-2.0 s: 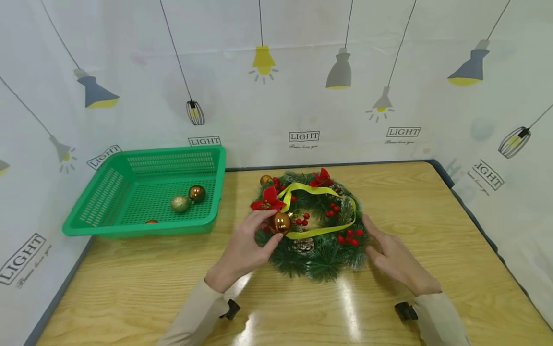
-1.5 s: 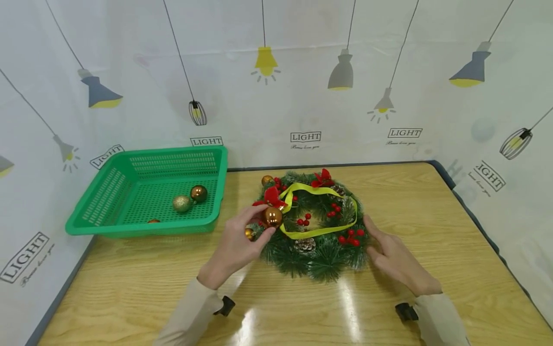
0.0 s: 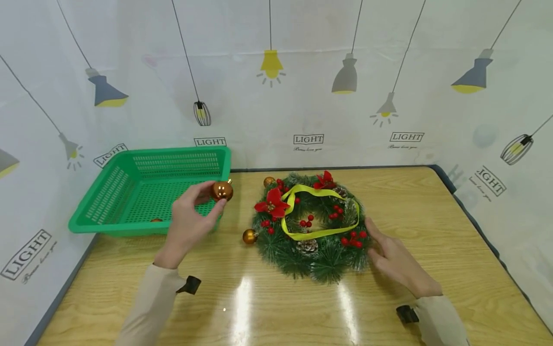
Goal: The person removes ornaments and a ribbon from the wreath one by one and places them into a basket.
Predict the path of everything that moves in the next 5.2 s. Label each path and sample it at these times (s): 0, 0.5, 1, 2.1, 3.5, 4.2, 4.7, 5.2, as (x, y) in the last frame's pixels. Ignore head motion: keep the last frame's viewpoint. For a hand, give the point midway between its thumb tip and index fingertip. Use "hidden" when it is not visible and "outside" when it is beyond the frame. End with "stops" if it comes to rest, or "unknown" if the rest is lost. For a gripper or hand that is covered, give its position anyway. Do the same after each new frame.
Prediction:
shiny bronze ball ornament: (222, 191) (195, 186) (176, 183) (194, 216) stops
left hand: (224, 192) (198, 186) (180, 183) (194, 190) (258, 225) (254, 233) stops

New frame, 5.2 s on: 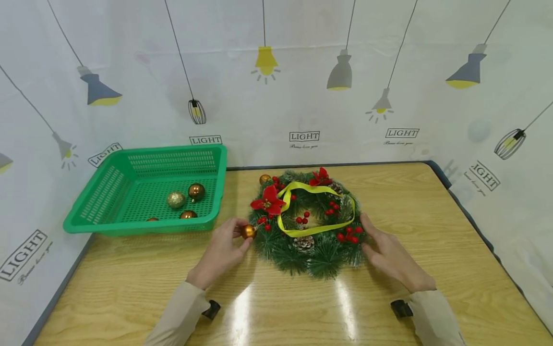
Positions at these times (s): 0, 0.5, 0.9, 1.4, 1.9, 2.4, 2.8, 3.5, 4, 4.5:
small matte orange ball ornament: (248, 232) (248, 228) (241, 220) (222, 205) (199, 196) (176, 189) (158, 189) (184, 210) stops
left hand: (253, 230) (253, 226) (245, 218) (226, 204) (203, 195) (182, 189) (164, 187) (180, 191) (209, 195) (238, 201)

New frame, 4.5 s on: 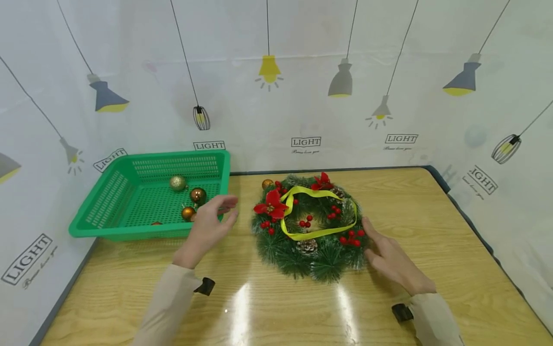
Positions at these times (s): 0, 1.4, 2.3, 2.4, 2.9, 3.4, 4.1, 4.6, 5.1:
glittery orange ball ornament: (268, 185) (263, 187) (255, 196) (255, 196) (255, 196) (255, 196) (253, 200) (251, 210) (250, 218)
yellow ribbon: (334, 195) (331, 193) (324, 191) (325, 190) (324, 191) (324, 190) (321, 191) stops
left hand: (242, 205) (261, 223) (259, 226) (259, 218) (259, 213) (264, 213) (261, 216) (266, 230) (268, 238)
right hand: (361, 230) (362, 225) (367, 220) (369, 223) (363, 244) (363, 245) (363, 241) (366, 235) (367, 230)

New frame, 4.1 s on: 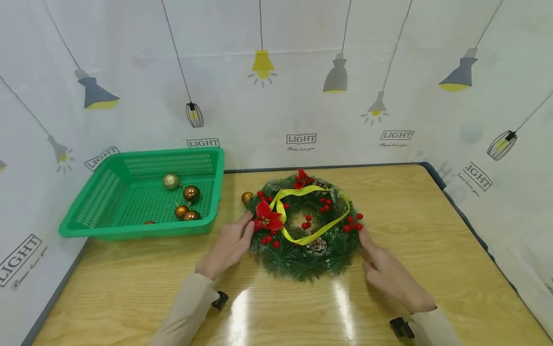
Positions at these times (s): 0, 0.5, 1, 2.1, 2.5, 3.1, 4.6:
glittery orange ball ornament: (247, 198) (246, 209) (244, 217) (243, 229) (244, 233) stops
left hand: (256, 215) (261, 228) (262, 236) (266, 252) (268, 257) (269, 259) (248, 230)
right hand: (359, 239) (362, 232) (362, 228) (360, 218) (359, 213) (360, 213) (362, 240)

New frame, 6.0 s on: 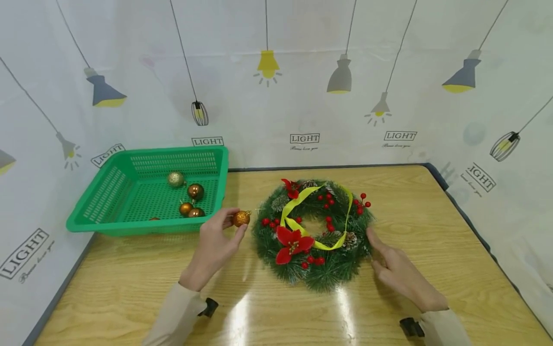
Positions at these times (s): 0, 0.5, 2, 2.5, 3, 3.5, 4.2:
glittery orange ball ornament: (241, 218) (223, 207) (179, 192) (169, 190) (160, 190) (176, 192) (176, 192)
left hand: (247, 216) (230, 205) (187, 190) (176, 188) (169, 188) (174, 186) (218, 179)

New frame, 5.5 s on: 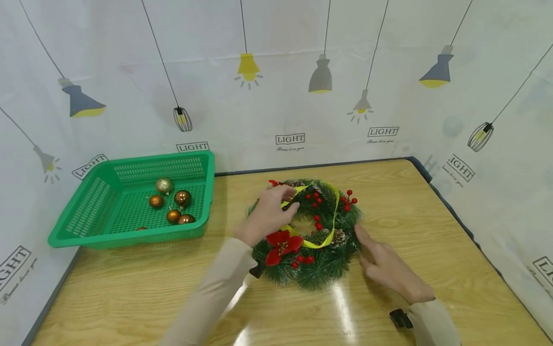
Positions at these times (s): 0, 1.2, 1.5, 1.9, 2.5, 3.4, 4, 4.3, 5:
yellow ribbon: (304, 187) (335, 213) (336, 212) (326, 193) (296, 181) (276, 174) (240, 162) (217, 161) (178, 169)
left hand: (299, 197) (335, 221) (334, 219) (324, 196) (292, 180) (266, 173) (223, 158) (197, 155) (147, 158)

